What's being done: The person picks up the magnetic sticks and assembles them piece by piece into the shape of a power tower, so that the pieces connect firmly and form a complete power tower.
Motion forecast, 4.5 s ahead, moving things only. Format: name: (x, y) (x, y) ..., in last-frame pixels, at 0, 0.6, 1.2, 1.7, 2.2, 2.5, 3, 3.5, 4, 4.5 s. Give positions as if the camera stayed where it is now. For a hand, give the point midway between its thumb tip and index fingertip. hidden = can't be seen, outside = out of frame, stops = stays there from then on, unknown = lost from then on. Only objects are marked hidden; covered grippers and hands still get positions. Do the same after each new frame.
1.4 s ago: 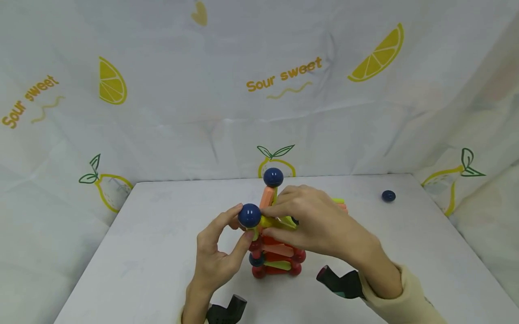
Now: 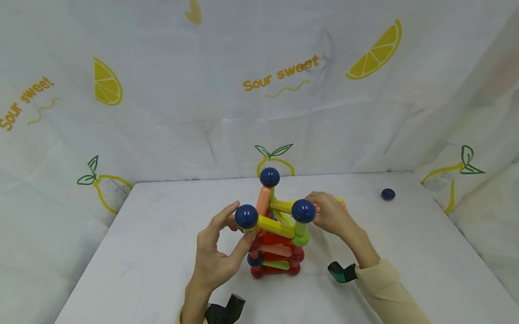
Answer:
magnetic stick and ball tower: (275, 239) (275, 239) (275, 239) (275, 239) (270, 242) (263, 241) (259, 242) (254, 243) (239, 237) (237, 235)
yellow magnetic stick: (277, 227) (277, 227) (277, 227) (277, 227) (267, 229) (261, 228) (257, 230) (250, 230) (235, 225) (229, 223)
short lime green magnetic stick: hidden hidden hidden (309, 178) (267, 213) (261, 212) (258, 217) (252, 217) (231, 207) (225, 204)
left hand: (252, 219) (252, 220) (256, 222) (267, 230) (264, 230) (257, 231) (253, 231) (245, 229) (222, 216) (223, 219)

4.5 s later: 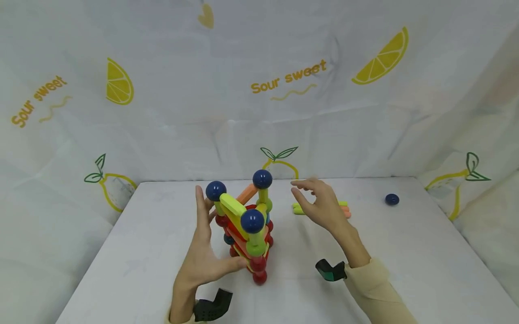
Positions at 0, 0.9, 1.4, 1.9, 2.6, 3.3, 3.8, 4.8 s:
magnetic stick and ball tower: (247, 234) (253, 236) (259, 236) (258, 239) (258, 238) (257, 239) (257, 237) (255, 230)
yellow magnetic stick: (237, 222) (244, 211) (247, 205) hidden hidden hidden hidden (256, 205)
short lime green magnetic stick: (233, 204) (230, 205) (241, 197) (243, 194) (242, 195) (242, 194) (242, 194) (257, 191)
short lime green magnetic stick: (301, 212) (301, 215) (286, 174) (257, 210) (259, 211) (254, 216) (254, 213) (236, 202)
left hand: (230, 219) (242, 223) (254, 226) (252, 223) (253, 224) (254, 226) (239, 228) (242, 225)
right hand: (299, 190) (302, 216) (283, 178) (252, 215) (253, 219) (248, 224) (268, 220) (254, 252)

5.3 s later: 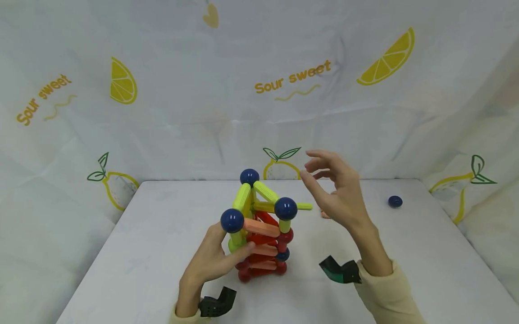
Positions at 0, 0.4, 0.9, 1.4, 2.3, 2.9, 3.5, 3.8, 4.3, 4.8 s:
short lime green magnetic stick: (267, 193) (270, 191) (269, 191) (268, 190) (264, 186) (262, 183) (263, 183) (263, 183) (270, 190) (274, 191)
short lime green magnetic stick: (304, 206) (304, 206) (299, 200) (270, 167) (250, 211) (253, 210) (254, 212) (254, 212) stops
right hand: (309, 169) (300, 199) (300, 200) (271, 175) (251, 216) (255, 221) (256, 222) (255, 224) (274, 199) (328, 206)

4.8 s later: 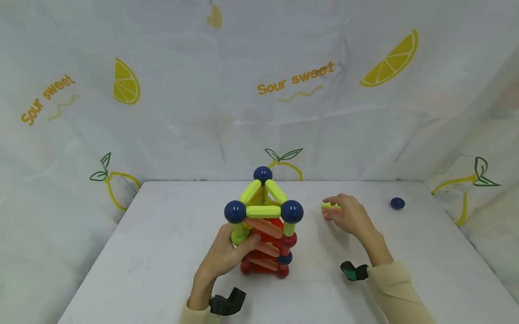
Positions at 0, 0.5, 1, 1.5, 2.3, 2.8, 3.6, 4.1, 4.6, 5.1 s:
magnetic stick and ball tower: (265, 234) (266, 234) (268, 234) (270, 235) (271, 235) (271, 235) (273, 240) (277, 250) stops
short lime green magnetic stick: (251, 192) (251, 192) (253, 192) (257, 192) (257, 192) (257, 193) (261, 196) (275, 208) stops
short lime green magnetic stick: (264, 212) (264, 212) (267, 212) (271, 212) (270, 212) (271, 212) (272, 219) (274, 236) stops
long orange magnetic stick: (328, 217) (332, 219) (318, 176) (289, 178) (287, 179) (286, 179) (290, 187) (298, 213) stops
long orange magnetic stick: (328, 212) (328, 212) (328, 212) (328, 212) (328, 212) (329, 211) (320, 176) (298, 166) (294, 175) (291, 179)
left hand: (268, 227) (268, 227) (272, 227) (274, 226) (274, 227) (274, 227) (275, 229) (275, 236) (276, 237) (281, 241)
right hand: (330, 207) (335, 218) (320, 169) (290, 169) (325, 176) (333, 215) (324, 174) (300, 166) (293, 181) (301, 179)

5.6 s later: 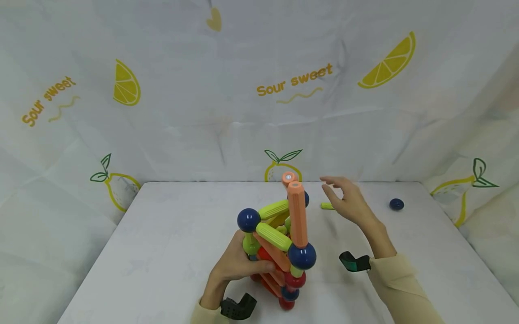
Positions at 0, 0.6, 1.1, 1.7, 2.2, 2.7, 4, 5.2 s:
magnetic stick and ball tower: (277, 251) (290, 250) (314, 248) (314, 248) (290, 221) stops
yellow magnetic stick: (278, 220) (298, 221) (315, 223) (316, 223) hidden hidden hidden hidden
short lime green magnetic stick: hidden (303, 214) (323, 209) (323, 209) (283, 182) hidden hidden (279, 180)
short lime green magnetic stick: (274, 209) (279, 209) (297, 217) (296, 219) (290, 201) (291, 198) (295, 199) (289, 198)
short lime green magnetic stick: (274, 237) (288, 236) (324, 235) (326, 236) (305, 185) (298, 180) stops
long orange magnetic stick: (298, 215) (313, 209) (344, 196) (343, 195) (295, 145) (285, 139) (289, 139) (290, 141)
long orange magnetic stick: (289, 179) (298, 182) (314, 183) (313, 183) (282, 168) (279, 169) stops
long lime green magnetic stick: (328, 206) (333, 212) (344, 204) (365, 187) (355, 177) (310, 168) (303, 165) (303, 167)
left hand: (283, 244) (293, 244) (302, 256) (303, 239) (293, 222) (290, 219) (293, 157) (282, 188)
right hand: (329, 185) (336, 212) (346, 187) (368, 179) (360, 164) (313, 160) (302, 156) (395, 205)

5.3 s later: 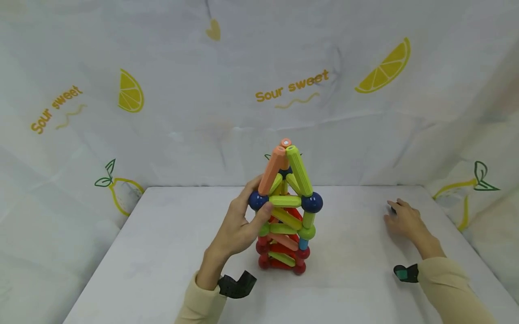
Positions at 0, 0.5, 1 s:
dark blue magnetic ball: (392, 209) (371, 176) hidden
right hand: (397, 210) (373, 176) unknown

